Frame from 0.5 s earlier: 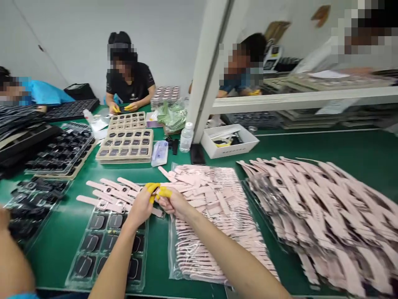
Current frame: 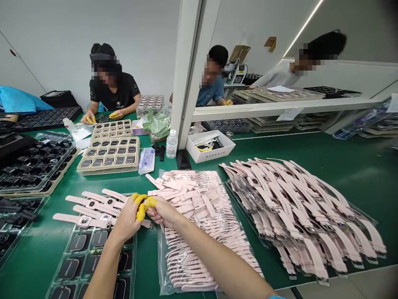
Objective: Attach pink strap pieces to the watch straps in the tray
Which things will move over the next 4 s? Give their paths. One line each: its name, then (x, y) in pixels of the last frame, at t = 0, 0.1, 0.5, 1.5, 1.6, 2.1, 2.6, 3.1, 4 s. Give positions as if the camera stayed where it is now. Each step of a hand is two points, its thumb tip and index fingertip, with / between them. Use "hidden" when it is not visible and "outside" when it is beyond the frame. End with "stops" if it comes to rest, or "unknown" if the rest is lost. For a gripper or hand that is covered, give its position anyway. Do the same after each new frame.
pink smartwatch body: hidden hidden hidden (96, 201) (107, 199) (142, 206) (142, 202) (143, 203) hidden
pink buckle strap piece: hidden hidden hidden hidden (148, 201) (151, 211) (150, 207) (152, 209) (153, 210)
left hand: (143, 206)/(148, 197) (143, 207)/(148, 198) (142, 208)/(148, 199) (105, 191)/(99, 196) (114, 191)/(110, 193) (138, 210)/(149, 195) (139, 206)/(147, 195) (142, 205)/(149, 194) (144, 206)/(150, 198)
right hand: (144, 205)/(148, 206) (145, 207)/(148, 207) (144, 206)/(147, 207) (141, 207)/(148, 216) (142, 205)/(150, 209) (142, 212)/(146, 213) (144, 205)/(147, 207) stops

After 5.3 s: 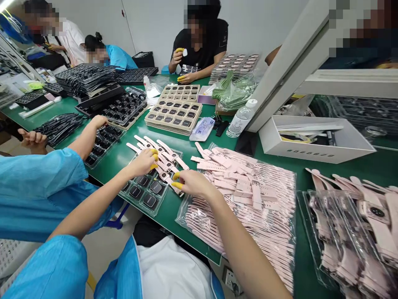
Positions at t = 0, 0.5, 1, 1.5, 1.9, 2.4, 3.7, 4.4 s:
pink perforated strap piece: (138, 151) (150, 160) hidden hidden hidden hidden hidden hidden
pink smartwatch body: hidden hidden (168, 148) (189, 156) (188, 153) (191, 153) (179, 145) (162, 138)
pink perforated strap piece: hidden hidden (202, 154) (193, 163) (192, 161) (196, 161) (191, 167) (175, 151)
left hand: (157, 164)/(156, 164) (148, 171)/(149, 170) (170, 152)/(170, 149) (184, 159)/(198, 151) (183, 159)/(196, 150) (189, 155)/(198, 151) (185, 144)/(183, 146) (165, 132)/(162, 136)
right hand: (176, 181)/(176, 179) (201, 167)/(199, 163) (207, 145)/(204, 145) (188, 154)/(191, 162) (190, 152)/(192, 158) (194, 149)/(197, 151) (187, 152)/(186, 163) (184, 156)/(182, 165)

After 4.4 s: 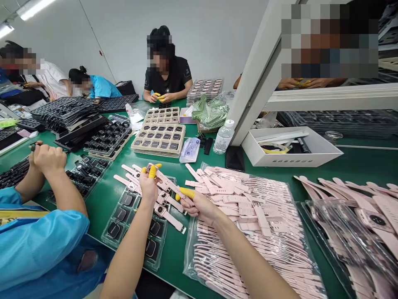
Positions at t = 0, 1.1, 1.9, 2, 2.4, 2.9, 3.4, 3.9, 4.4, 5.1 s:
pink smartwatch body: (152, 171) (182, 185) (183, 183) (183, 182) (165, 193) (160, 199) (160, 199) (160, 199) (160, 199) hidden
pink perforated strap piece: (168, 184) hidden hidden hidden (149, 181) (142, 187) hidden hidden hidden hidden
pink buckle strap piece: (183, 196) (190, 193) (192, 191) (191, 191) (174, 202) (176, 205) (176, 205) (176, 205) (176, 205) hidden
pink smartwatch body: hidden hidden hidden hidden hidden hidden hidden hidden (129, 188) (181, 186)
pink perforated strap piece: hidden hidden hidden hidden hidden hidden hidden hidden (203, 187) (186, 193)
left hand: (154, 165)/(151, 168) (178, 188)/(190, 179) (186, 185)/(190, 176) (185, 185)/(188, 173) (142, 182)/(148, 180) (137, 199)/(137, 201) (132, 194)/(131, 192) (126, 199)/(124, 200) (138, 186)/(133, 184) (177, 189)/(189, 180)
right hand: (178, 189)/(178, 199) (183, 186)/(186, 190) (188, 180)/(189, 186) (187, 180)/(189, 186) (178, 192)/(181, 195) (201, 184)/(200, 180) (203, 183)/(200, 178) (205, 182)/(199, 180) (203, 173)/(199, 178) (181, 186)/(183, 192)

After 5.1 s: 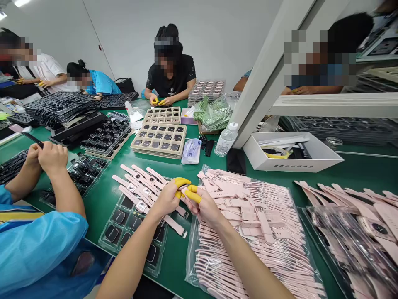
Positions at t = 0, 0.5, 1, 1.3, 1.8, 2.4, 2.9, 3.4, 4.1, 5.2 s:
pink smartwatch body: (183, 189) (183, 188) (185, 190) (186, 189) (185, 186) (150, 175) (182, 189) (182, 189) (184, 189) (185, 193)
pink perforated strap piece: (190, 197) (190, 197) (192, 199) (193, 197) (192, 195) (167, 187) (188, 213) (188, 211) (187, 212) (188, 217)
pink buckle strap piece: hidden hidden hidden hidden hidden (182, 204) (191, 198) (190, 199) (193, 200) hidden
left hand: (179, 192)/(192, 183) (179, 193)/(190, 183) (183, 190)/(191, 184) (185, 191)/(191, 191) (184, 189)/(186, 181) (154, 169)/(150, 172) (181, 191)/(189, 184) (178, 192)/(190, 184) (182, 191)/(191, 185) (184, 196)/(191, 194)
right hand: (184, 190)/(186, 196) (186, 188)/(188, 195) (188, 185)/(190, 186) (190, 184)/(191, 184) (190, 183)/(190, 184) (176, 196)/(182, 207) (184, 189)/(187, 195) (182, 190)/(186, 195) (186, 190)/(189, 193) (183, 191)/(190, 196)

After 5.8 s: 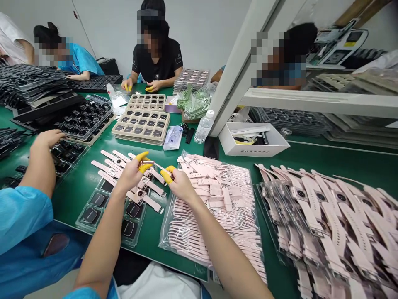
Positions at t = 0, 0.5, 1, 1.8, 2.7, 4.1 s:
pink smartwatch body: hidden hidden hidden hidden (136, 208) (162, 169)
pink perforated strap piece: hidden hidden hidden hidden (190, 160) (166, 177)
left hand: (148, 164)/(149, 154) (104, 168)/(113, 170) (98, 184)/(101, 184) (100, 180)/(100, 179) (131, 219)/(135, 219) (159, 170)/(168, 161)
right hand: (162, 172)/(164, 177) (179, 168)/(185, 166) (183, 173)/(189, 172) (183, 173)/(189, 172) (186, 157)/(189, 161) (164, 168)/(166, 181)

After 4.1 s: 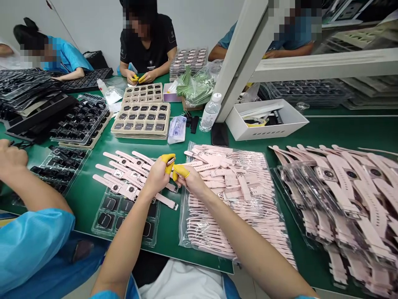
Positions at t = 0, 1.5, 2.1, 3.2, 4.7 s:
pink smartwatch body: (170, 166) (175, 167) (169, 162) (129, 154) (173, 167)
pink perforated strap piece: (177, 175) hidden (186, 179) (154, 168) (178, 186)
pink buckle strap piece: hidden hidden hidden (174, 170) (182, 175)
left hand: (168, 167)/(175, 157) (174, 171)/(179, 162) (175, 164)/(174, 162) (141, 149)/(135, 150) (172, 170)/(180, 160)
right hand: (173, 166)/(177, 179) (177, 168)/(182, 171) (176, 159)/(178, 169) (169, 170)/(175, 173) (174, 166)/(179, 172)

